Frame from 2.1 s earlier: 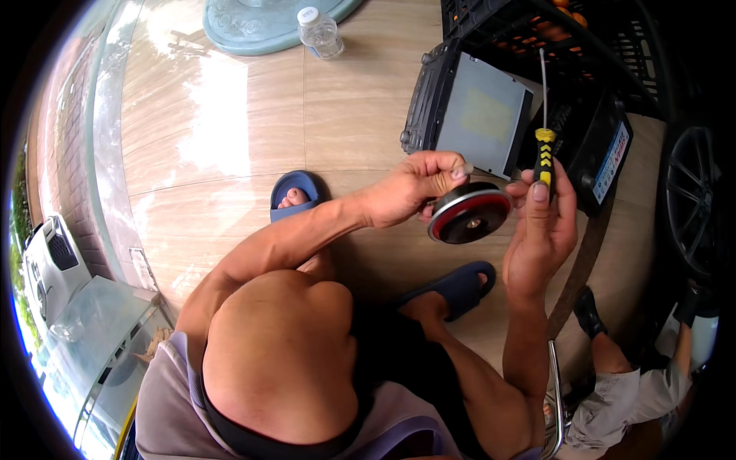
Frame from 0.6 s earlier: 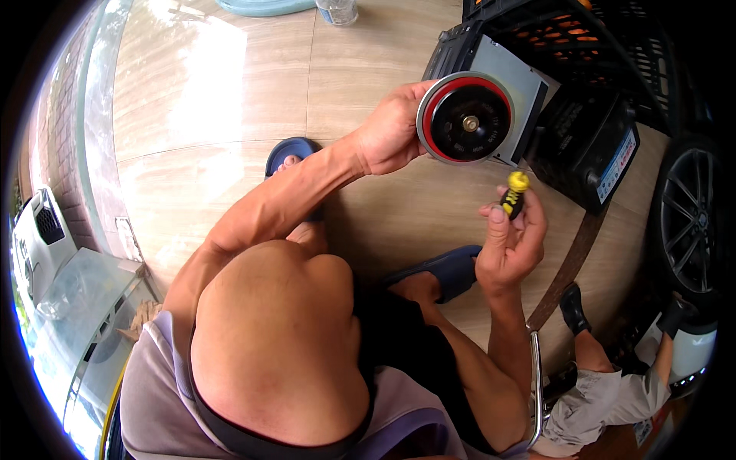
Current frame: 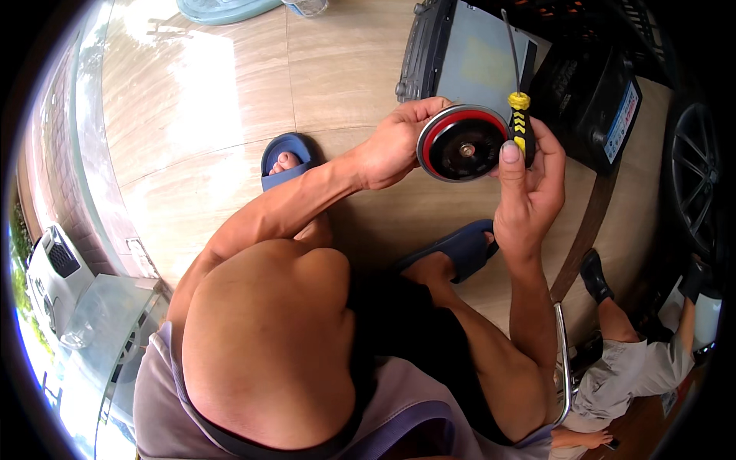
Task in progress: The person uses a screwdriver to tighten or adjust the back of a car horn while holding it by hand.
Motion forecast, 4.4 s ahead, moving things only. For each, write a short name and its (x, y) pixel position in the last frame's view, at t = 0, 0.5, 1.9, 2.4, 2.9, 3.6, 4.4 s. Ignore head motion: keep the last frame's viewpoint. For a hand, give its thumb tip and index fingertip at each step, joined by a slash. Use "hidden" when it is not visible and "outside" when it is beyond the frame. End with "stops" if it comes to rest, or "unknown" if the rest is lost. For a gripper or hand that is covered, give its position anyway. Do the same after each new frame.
round black and red car horn: (463, 144) (492, 164) (463, 107) (472, 125) (479, 132) (484, 133) (487, 138)
yellow and black screwdriver: (519, 102) (532, 113) (505, 167) (514, 181) (516, 159) (563, 169) (547, 159)
left hand: (451, 118)/(464, 123) (474, 151)/(497, 119) (472, 168)/(474, 65) (474, 190)/(483, 73) (475, 195)/(492, 79) (475, 190)/(493, 77) (476, 197)/(501, 83)
right hand: (513, 146)/(525, 118) (529, 152)/(517, 128) (513, 194)/(537, 168) (512, 185)/(525, 167) (517, 177)/(531, 161) (519, 170)/(525, 157) (507, 171)/(518, 154)

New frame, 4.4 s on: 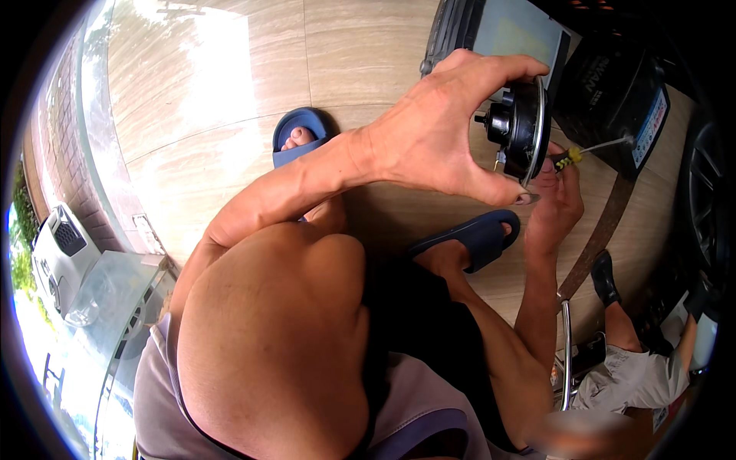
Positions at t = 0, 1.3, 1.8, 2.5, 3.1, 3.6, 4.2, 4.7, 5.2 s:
round black and red car horn: (521, 127) (506, 135) (507, 142) (505, 144) (503, 153) (506, 161) (501, 159) (503, 157) (508, 153)
yellow and black screwdriver: (574, 154) (539, 153) (548, 151) (563, 151) (543, 148) (559, 140) (541, 140) (554, 142) (550, 145)
left hand: (503, 188)/(539, 69) (485, 201)/(530, 76) (480, 217)/(526, 74) (480, 216)/(519, 68) (474, 217)/(523, 84) (480, 225)/(526, 108) (473, 217)/(522, 104) (481, 214)/(532, 110) (485, 208)/(535, 109)
right hand: (532, 162)/(544, 145) (532, 157)/(550, 143) (535, 156)/(552, 142) (535, 153)/(552, 140) (532, 147)/(551, 135) (532, 138)/(552, 127) (531, 137)/(551, 126) (528, 141)/(542, 126) (520, 144)/(531, 130)

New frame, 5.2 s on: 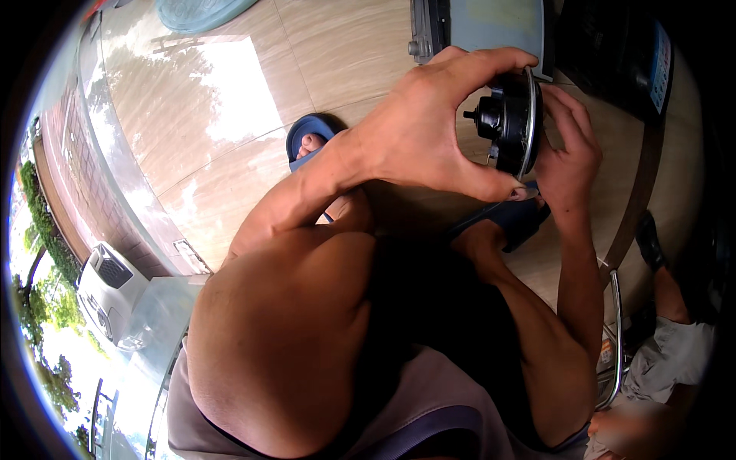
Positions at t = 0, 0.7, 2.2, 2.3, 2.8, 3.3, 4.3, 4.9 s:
round black and red car horn: (509, 121) (513, 120) (433, 81) (429, 84) (430, 61) (416, 40) (427, 46) (420, 54)
yellow and black screwdriver: (562, 104) (557, 110) (556, 107) (567, 102) (484, 88) (496, 31) (499, 39) (490, 40)
left hand: (498, 186)/(528, 65) (504, 184)/(530, 62) (358, 29)/(462, 68) (363, 27)/(459, 56) (390, 3)/(453, 30) (337, 14)/(441, 59) (376, 25)/(416, 27) (367, 34)/(403, 30)
right hand: (529, 108)/(538, 91) (527, 117)/(536, 100) (535, 121)/(536, 90) (549, 110)/(550, 79) (441, 95)/(425, 21) (438, 32)/(448, 46) (445, 32)/(451, 37) (438, 34)/(443, 35)

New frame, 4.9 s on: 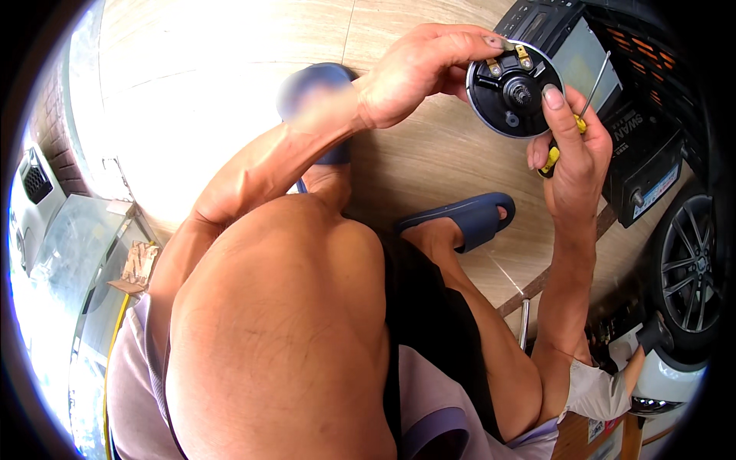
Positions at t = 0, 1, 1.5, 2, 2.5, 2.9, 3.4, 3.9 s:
yellow and black screwdriver: (577, 124) (562, 149) (558, 144) (570, 131) stops
left hand: (491, 44)/(509, 57) (506, 41)/(507, 85) (503, 41)/(516, 78) (502, 45)/(513, 73) (499, 45)/(512, 69) (498, 44)/(507, 72) (499, 46)/(507, 73) (494, 43)/(507, 72)
right hand: (548, 93)/(536, 85) (565, 98)/(531, 105) (559, 102)/(530, 87) (555, 103)/(532, 83) (548, 101)/(532, 82) stops

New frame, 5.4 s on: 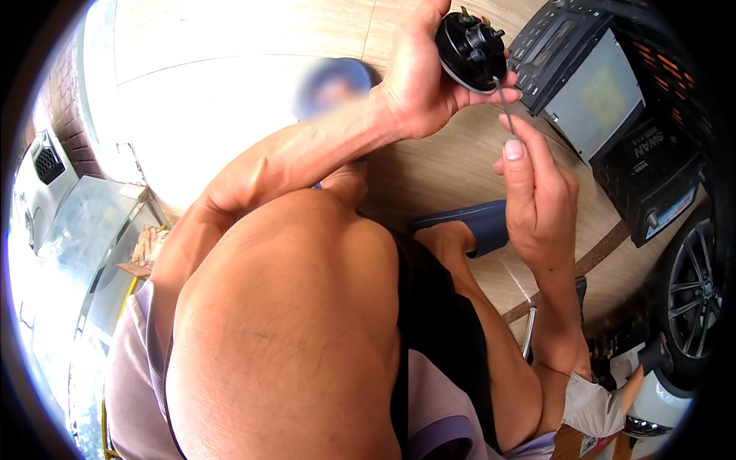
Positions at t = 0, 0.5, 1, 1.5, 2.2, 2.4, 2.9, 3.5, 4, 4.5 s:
round black and red car horn: (473, 51) (482, 59) (483, 61) (482, 71) (479, 93) (479, 99) (493, 96) (516, 91) (518, 92) (501, 78)
yellow and black screwdriver: (511, 129) (507, 131) (505, 170) (501, 141) (496, 141) (498, 143) (544, 189) (563, 157) (560, 145) (551, 146)
left hand: outside/(491, 29) outside/(499, 29) (448, 2)/(493, 25) outside/(512, 44) (455, 20)/(517, 77) (460, 24)/(517, 87) (476, 21)/(530, 82) (497, 29)/(529, 30) (512, 38)/(523, 29) (465, 5)/(514, 35)
right hand: (518, 142)/(505, 118) (511, 138)/(494, 151) (506, 140)/(479, 166) (497, 149)/(487, 165) (488, 149)/(495, 150) (485, 153)/(496, 160) (508, 173)/(515, 167) (523, 124)/(556, 101) (522, 108)/(551, 84) (511, 118)/(541, 82)

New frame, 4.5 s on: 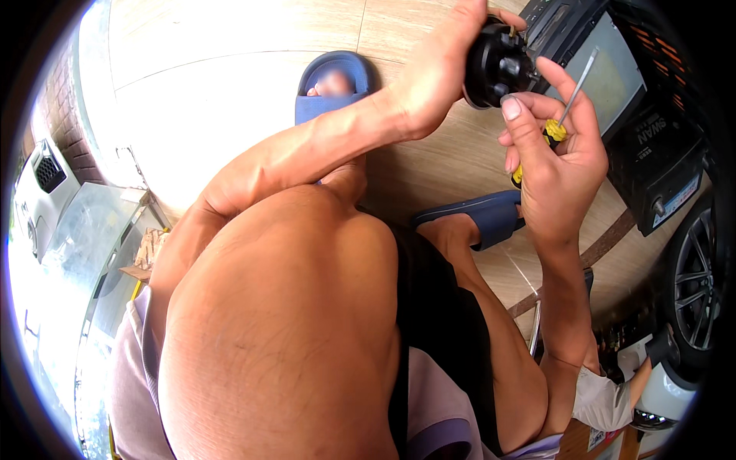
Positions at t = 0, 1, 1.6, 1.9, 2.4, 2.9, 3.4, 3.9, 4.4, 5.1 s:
round black and red car horn: (500, 62) (480, 60) (480, 59) (486, 63) (459, 90) (398, 132) stops
yellow and black screwdriver: (555, 130) (552, 168) (549, 166) (555, 171) (513, 181) (428, 181) (424, 167) (449, 176) (431, 176) (428, 169)
left hand: outside/(511, 19) outside/(531, 35) outside/(520, 32) outside/(525, 38) (466, 35)/(493, 68) (398, 93)/(425, 110) (413, 101)/(431, 119) (413, 102)/(428, 120) (413, 101)/(432, 118) (411, 99)/(427, 114)
right hand: (513, 102)/(542, 66) (552, 182)/(547, 140) (548, 176)/(545, 140) (554, 181)/(551, 148) (518, 185)/(508, 157) (436, 184)/(430, 172) (436, 179)/(430, 163) (455, 192)/(434, 166) (441, 172)/(439, 162) (434, 186)/(429, 171)

